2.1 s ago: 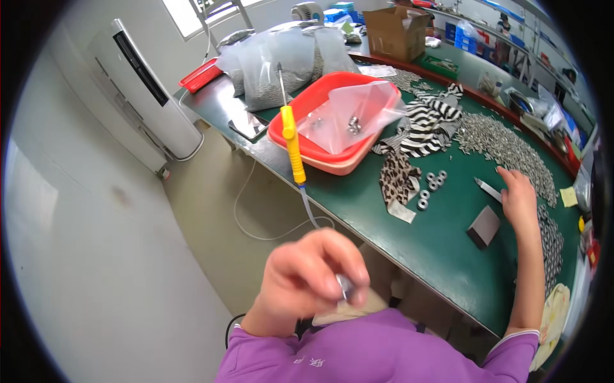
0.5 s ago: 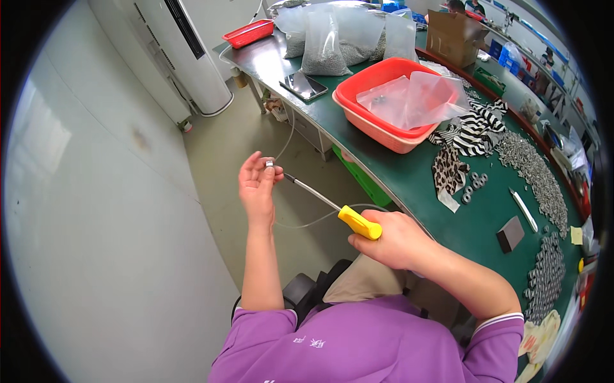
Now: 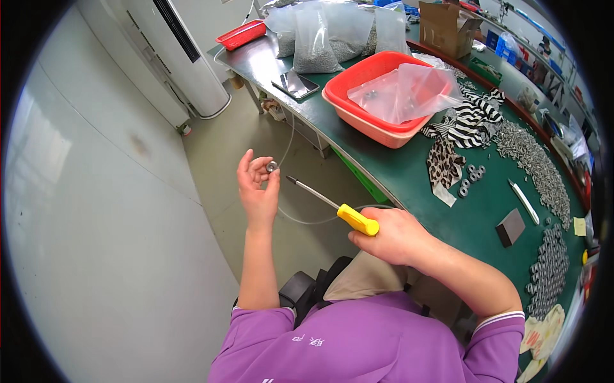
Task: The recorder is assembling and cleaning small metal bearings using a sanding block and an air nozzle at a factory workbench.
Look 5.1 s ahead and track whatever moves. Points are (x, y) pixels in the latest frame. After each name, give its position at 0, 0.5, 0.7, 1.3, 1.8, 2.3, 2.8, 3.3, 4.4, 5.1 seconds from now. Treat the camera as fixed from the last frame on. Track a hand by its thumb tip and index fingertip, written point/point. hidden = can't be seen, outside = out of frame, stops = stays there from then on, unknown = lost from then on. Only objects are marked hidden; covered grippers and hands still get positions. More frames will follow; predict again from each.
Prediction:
small metal bearing: (272, 167) (273, 168) (270, 164) (266, 169) (266, 169) (271, 172) (268, 167) (294, 168) (393, 163) (414, 150)
yellow air blow gun: (358, 220) (363, 219) (365, 220) (366, 221) (365, 222) (363, 222) (365, 224) (394, 49) (399, 104) (399, 104)
leopard-print cloth: (443, 166) (443, 166) (443, 166) (443, 166) (443, 166) (443, 166) (443, 166) hidden (422, 144) (433, 140)
left hand: (275, 170)/(250, 150) (276, 172)/(250, 149) (271, 167)/(250, 149) (265, 171)/(254, 152) (256, 170)/(265, 163) (257, 168)/(272, 163) (254, 163)/(265, 158) (289, 171)/(289, 159) (386, 162)/(393, 152) (414, 156)/(403, 120)
right hand: (355, 237)/(366, 229) (357, 236)/(369, 229) (358, 238)/(370, 230) (357, 240)/(368, 230) (356, 241)/(367, 232) (355, 241)/(366, 233) (357, 240)/(369, 232) (360, 53)/(367, 66) (422, 160)/(421, 148) (433, 132)/(422, 134)

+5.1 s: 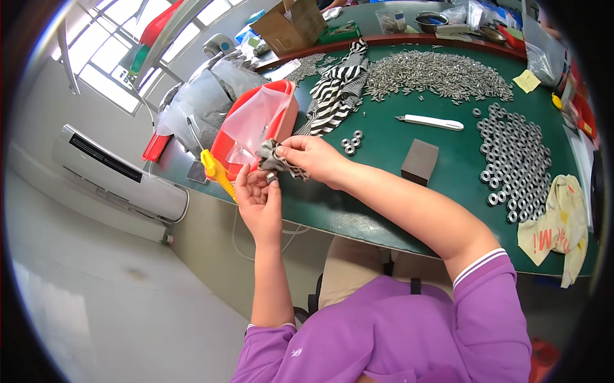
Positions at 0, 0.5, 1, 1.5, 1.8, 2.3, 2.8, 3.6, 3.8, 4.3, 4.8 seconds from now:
small metal bearing: (272, 177) hidden hidden hidden (247, 154) hidden hidden hidden hidden hidden hidden
small metal bearing: (342, 172) (342, 172) (342, 172) (342, 172) (342, 172) (342, 172) (334, 169) (321, 166) (314, 157) (327, 158) (334, 156)
leopard-print cloth: (276, 159) (278, 165) (279, 173) (281, 188) (285, 180) (285, 215) (289, 179) (313, 135) stops
left hand: (275, 181)/(248, 164) (286, 185)/(254, 161) (293, 183)/(256, 153) (295, 189)/(256, 153) (250, 155)/(233, 139) (254, 133)/(256, 130) (264, 121)/(262, 105) (327, 169)/(319, 163) (307, 162)/(308, 147) (313, 164)/(319, 148) (319, 160)/(331, 146)
right hand: (277, 151)/(275, 156) (278, 165)/(281, 169) (283, 178)/(286, 165) (291, 184)/(279, 184) (298, 174)/(290, 172) (302, 207)/(295, 203) (302, 173)/(301, 169) outside unknown

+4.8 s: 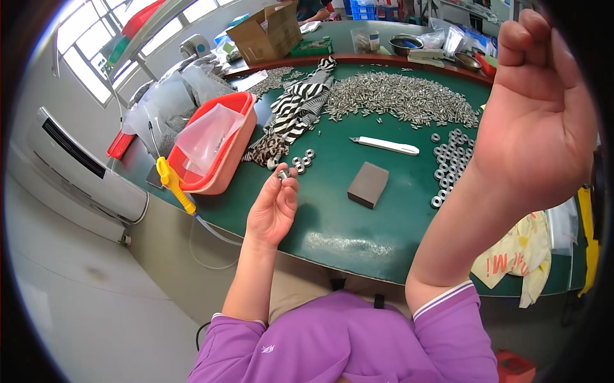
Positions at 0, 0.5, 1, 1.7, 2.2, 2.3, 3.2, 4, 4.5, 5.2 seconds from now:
small metal bearing: (283, 175) (286, 169) (288, 164) (299, 169) (305, 168) (309, 168) (299, 170) (302, 177) stops
dark gray sanding block: (367, 185) (367, 185) (364, 185) (342, 146) (367, 193) (367, 193) hidden hidden hidden hidden
white utility knife: (387, 145) (387, 145) (387, 145) (387, 145) (387, 145) (375, 147) (323, 177) (333, 170) (323, 180) (311, 176)
left hand: (269, 178)/(282, 165) (274, 174)/(282, 161) (276, 167)/(289, 161) (287, 173)/(294, 158) (296, 172)/(301, 157) (300, 171)/(305, 157) (295, 175)/(291, 160) (286, 169)/(303, 168) (291, 171)/(299, 162) (288, 169)/(304, 170)

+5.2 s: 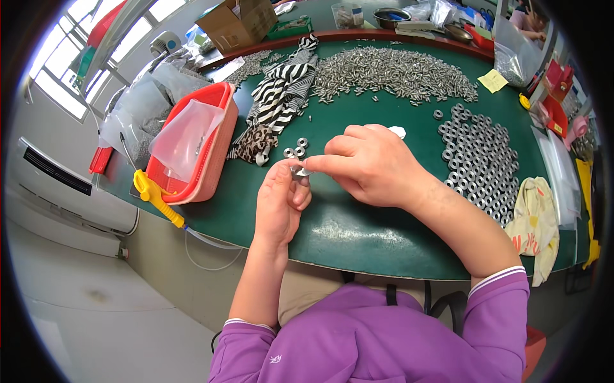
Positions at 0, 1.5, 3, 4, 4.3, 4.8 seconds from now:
small metal bearing: (298, 173) (295, 173) (290, 163) hidden hidden (297, 169)
dark gray sanding block: hidden hidden (344, 161) (312, 151) (311, 153) (340, 118)
white utility knife: (307, 169) (312, 170) (419, 151) stops
left hand: (279, 165)/(298, 163) (285, 168)/(291, 161) (276, 167)/(286, 152) (282, 171)/(295, 156) stops
right hand: (336, 170)/(317, 163) (332, 174)/(315, 165) (353, 185)/(339, 137) (319, 195)/(294, 143) (329, 178)/(310, 123) (342, 149)/(332, 94)

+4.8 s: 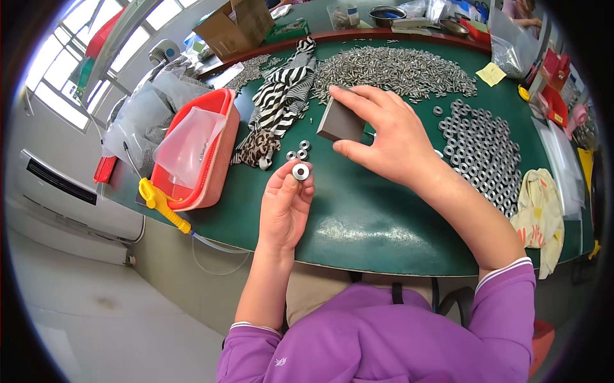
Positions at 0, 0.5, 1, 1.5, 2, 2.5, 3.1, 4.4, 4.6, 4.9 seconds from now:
dark gray sanding block: (341, 120) (303, 199) (317, 154) (305, 199) (334, 129) (326, 139) (342, 116) (335, 135) (334, 132) (310, 187)
left hand: (288, 175)/(295, 158) (287, 176)/(296, 160) (288, 175)/(297, 158) (282, 175)/(300, 159) (284, 177)/(295, 161) (284, 178)/(297, 160) (291, 180)/(292, 160) (311, 183)/(287, 152) (308, 183)/(302, 160) (305, 182)/(302, 163)
right hand: (344, 150)/(331, 96) (321, 205)/(287, 159) (323, 189)/(297, 142) (318, 214)/(288, 170) (338, 157)/(322, 107) (342, 162)/(318, 114) (348, 141)/(341, 88) (337, 170)/(327, 116) (339, 156)/(334, 106) (324, 205)/(305, 147)

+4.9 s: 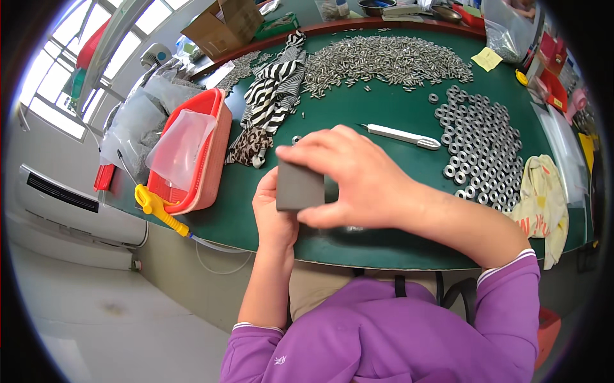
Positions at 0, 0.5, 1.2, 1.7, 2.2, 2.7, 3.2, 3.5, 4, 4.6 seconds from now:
dark gray sanding block: (300, 184) (312, 139) (323, 127) (322, 127) (297, 178) (308, 157) (313, 142) (297, 198) (328, 120) (303, 164)
left hand: (296, 179)/(292, 159) (294, 180)/(289, 158) (291, 183)/(280, 154) (287, 179)/(282, 151) (296, 181)/(286, 162) (299, 181)/(289, 160) (298, 181)/(290, 161) (293, 182)/(285, 162) (297, 180)/(288, 158) (295, 186)/(288, 164)
right hand: (315, 202)/(292, 143) (317, 165)/(309, 110) (326, 155)/(322, 102) (326, 151)/(323, 101) (310, 196)/(292, 139) (319, 185)/(303, 128) (322, 168)/(310, 113) (310, 210)/(285, 157) (332, 143)/(328, 91) (318, 187)/(295, 131)

